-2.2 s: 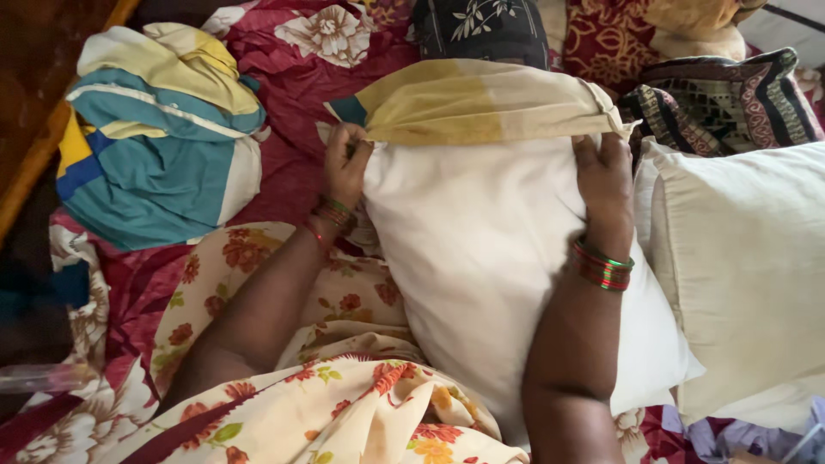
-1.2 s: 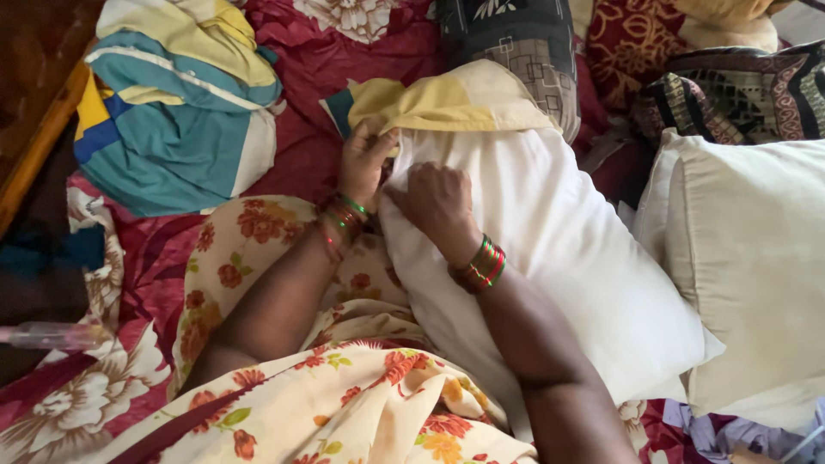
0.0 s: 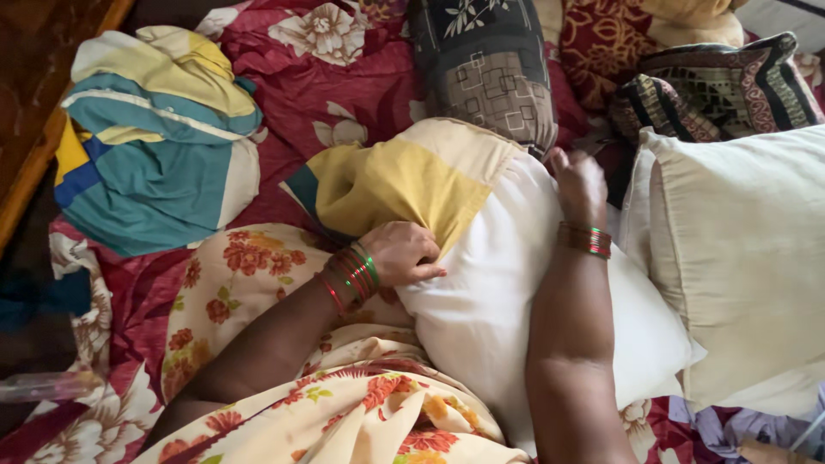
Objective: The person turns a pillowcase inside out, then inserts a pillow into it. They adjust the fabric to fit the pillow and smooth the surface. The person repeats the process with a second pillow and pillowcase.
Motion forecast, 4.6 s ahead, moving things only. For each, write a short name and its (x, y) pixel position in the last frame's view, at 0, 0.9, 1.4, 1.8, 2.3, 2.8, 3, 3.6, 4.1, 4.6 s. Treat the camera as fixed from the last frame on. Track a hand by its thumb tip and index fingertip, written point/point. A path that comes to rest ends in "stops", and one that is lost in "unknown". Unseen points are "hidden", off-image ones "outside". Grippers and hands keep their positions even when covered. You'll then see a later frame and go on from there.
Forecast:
white pillow: (505, 277) (482, 281) (475, 306) (505, 324) (503, 257) (512, 259) (554, 257) (547, 268) (555, 265) (557, 266)
yellow, cream and teal pillowcase: (406, 180) (365, 186) (395, 149) (449, 132) (500, 82) (502, 78) (511, 82) (501, 87) (495, 82) (493, 95)
left hand: (443, 275)/(422, 267) (458, 109)/(456, 108) (548, 216)/(546, 204) (608, 250)/(625, 242) (420, 168)/(407, 136) (422, 156)/(414, 136) (435, 161)/(435, 138) (417, 143)/(420, 133) (424, 167)/(407, 129) (422, 218)/(419, 218)
right hand: (556, 151)/(564, 167) (454, 221)/(486, 192) (467, 232)/(478, 212) (504, 181)/(518, 162) (575, 138)/(585, 126) (537, 163)/(567, 141) (419, 203)/(457, 177) (437, 189)/(465, 187) (469, 166)/(471, 175) (474, 158)/(476, 165)

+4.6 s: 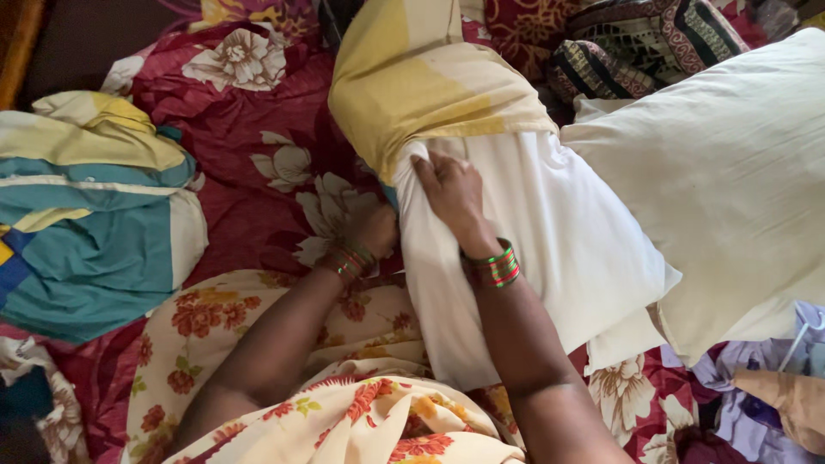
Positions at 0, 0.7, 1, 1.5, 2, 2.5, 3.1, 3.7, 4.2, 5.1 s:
white pillow: (531, 238) (504, 251) (496, 251) (496, 264) (523, 257) (516, 251) (513, 266) (457, 261) (452, 251) (498, 217)
yellow, cream and teal pillowcase: (425, 88) (425, 88) (423, 86) (416, 108) (329, 148) (314, 173) (329, 184) (428, 83) (413, 100) (433, 81)
left hand: (391, 225)/(389, 226) (395, 193)/(386, 180) (423, 170)/(428, 151) (464, 206)/(464, 190) (424, 140)/(431, 117) (389, 148)/(385, 137) (488, 208)/(489, 201) (382, 176)/(342, 136) (370, 199)/(355, 167) (396, 131)/(386, 119)
right hand: (418, 159)/(423, 163) (541, 112)/(562, 98) (542, 136)/(546, 141) (520, 132)/(532, 132) (406, 222)/(435, 147) (394, 236)/(425, 190) (399, 237)/(390, 220) (522, 150)/(523, 131) (481, 182)/(503, 156) (407, 217)/(432, 146)

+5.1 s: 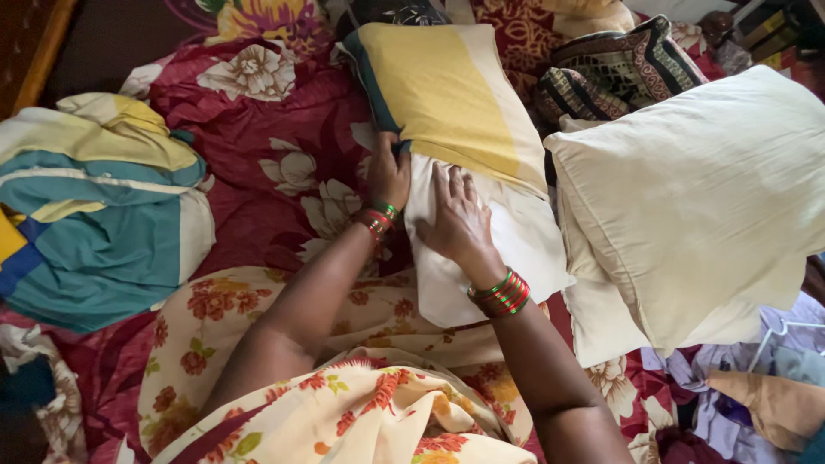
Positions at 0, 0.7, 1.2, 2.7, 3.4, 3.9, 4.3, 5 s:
white pillow: (503, 232) (477, 233) (454, 264) (432, 252) (318, 271) (375, 253) (382, 241) (370, 210)
yellow, cream and teal pillowcase: (445, 101) (442, 84) (431, 100) (387, 118) (335, 151) (323, 140) (328, 132) (318, 109)
left hand: (407, 146)/(397, 134) (414, 134)/(413, 123) (411, 168)/(408, 169) (430, 179)/(440, 163) (413, 245)/(419, 237) (343, 216)/(351, 201) (359, 187)/(358, 172) (300, 114)/(293, 106)
right hand: (415, 229)/(442, 162) (469, 176)/(467, 142) (427, 189)/(431, 167) (449, 223)/(474, 194) (379, 229)/(387, 234) (395, 227)/(394, 203) (401, 207)/(423, 174) (410, 242)/(403, 230)

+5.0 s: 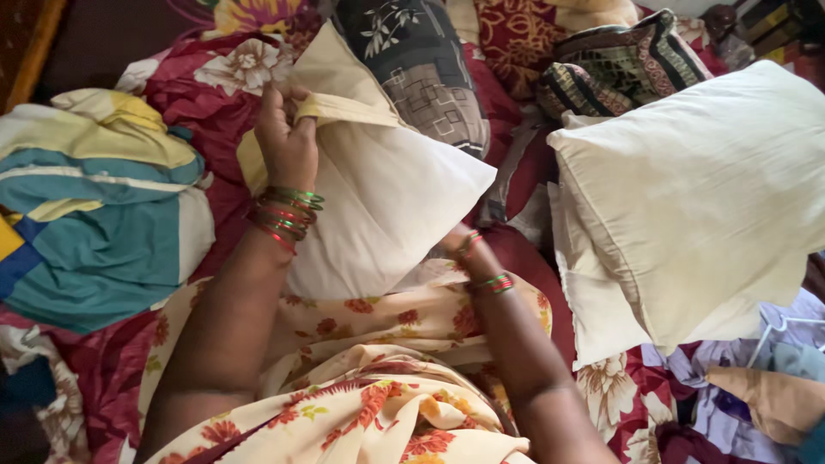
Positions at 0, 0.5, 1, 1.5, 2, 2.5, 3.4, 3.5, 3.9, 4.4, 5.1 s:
white pillow: (380, 206) (380, 127) (317, 162) (336, 159) (350, 157) (348, 199) (382, 233) (379, 237) (389, 246) (404, 184) (401, 134)
yellow, cream and teal pillowcase: (329, 103) (298, 114) (367, 143) (380, 134) (288, 118) (321, 147) (335, 155) (330, 150) (327, 133) (329, 107) (335, 106)
left hand: (311, 108)/(306, 99) (393, 188)/(418, 138) (306, 138)/(305, 78) (312, 138)/(314, 83) (331, 144)/(347, 102) (401, 206)/(408, 183) (443, 232)/(456, 203) (449, 230)/(455, 198) (421, 163)/(422, 117) (415, 114)/(394, 66) (426, 245)/(441, 198)
right hand: (419, 239)/(411, 227) (363, 165)/(364, 142) (419, 164)/(408, 146) (381, 225)/(383, 220) (378, 246)/(379, 239) (421, 177)/(412, 163) (475, 192)/(483, 184) (453, 200)/(471, 181) (425, 193)/(448, 153) (428, 172)/(432, 160) (444, 159)/(439, 162)

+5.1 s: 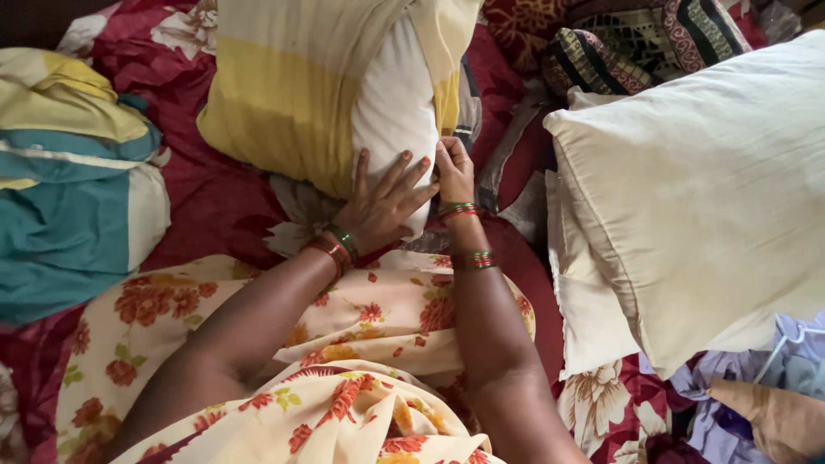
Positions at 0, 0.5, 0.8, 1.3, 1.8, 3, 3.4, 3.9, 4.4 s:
white pillow: (393, 116) (396, 99) (409, 83) (408, 74) (409, 107) (403, 100) (365, 217) (360, 196) (384, 178)
yellow, cream and teal pillowcase: (322, 84) (325, 84) (323, 88) (332, 89) (340, 102) (346, 109) (345, 116) (335, 121) (349, 129)
left hand: (417, 235)/(434, 186) (411, 191)/(426, 145) (416, 160)/(420, 119) (422, 163)/(436, 133) (410, 211)/(410, 182) (403, 173)/(408, 154) (439, 107)/(446, 108) (379, 115)/(381, 113) (385, 244)/(381, 224)
right hand: (439, 144)/(434, 147) (443, 141)/(441, 146) (438, 172)/(455, 158) (415, 184)/(427, 169) (419, 178)/(423, 166) (465, 142)/(463, 151) (426, 202)/(430, 201) (426, 170)/(444, 143) (469, 141)/(470, 131)

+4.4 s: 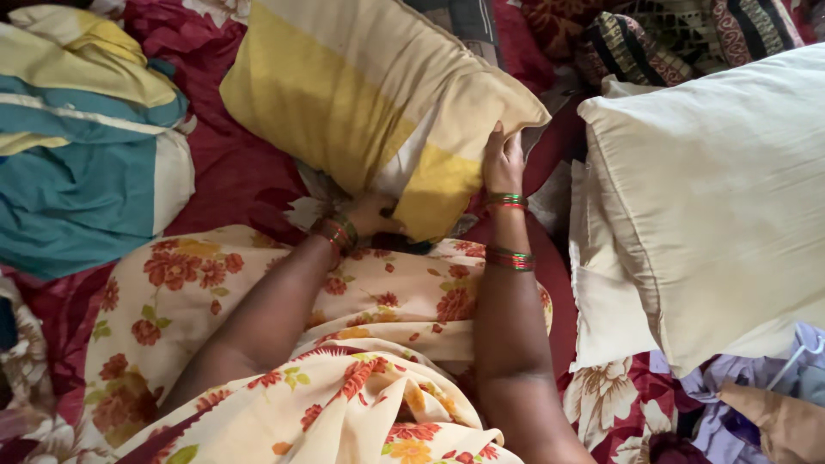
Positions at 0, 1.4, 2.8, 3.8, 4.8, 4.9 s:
yellow, cream and teal pillowcase: (374, 103) (393, 95) (375, 92) (340, 98) (380, 105) (370, 104)
left hand: (401, 225)/(398, 204) (379, 193)/(372, 192) (428, 176)/(437, 147) (436, 88)/(427, 41) (309, 150)/(298, 144) (294, 162)/(283, 157)
right hand: (499, 124)/(499, 114) (408, 195)/(415, 183) (451, 145)/(447, 121) (434, 164)/(450, 123) (475, 142)/(524, 128) (481, 141)/(546, 128)

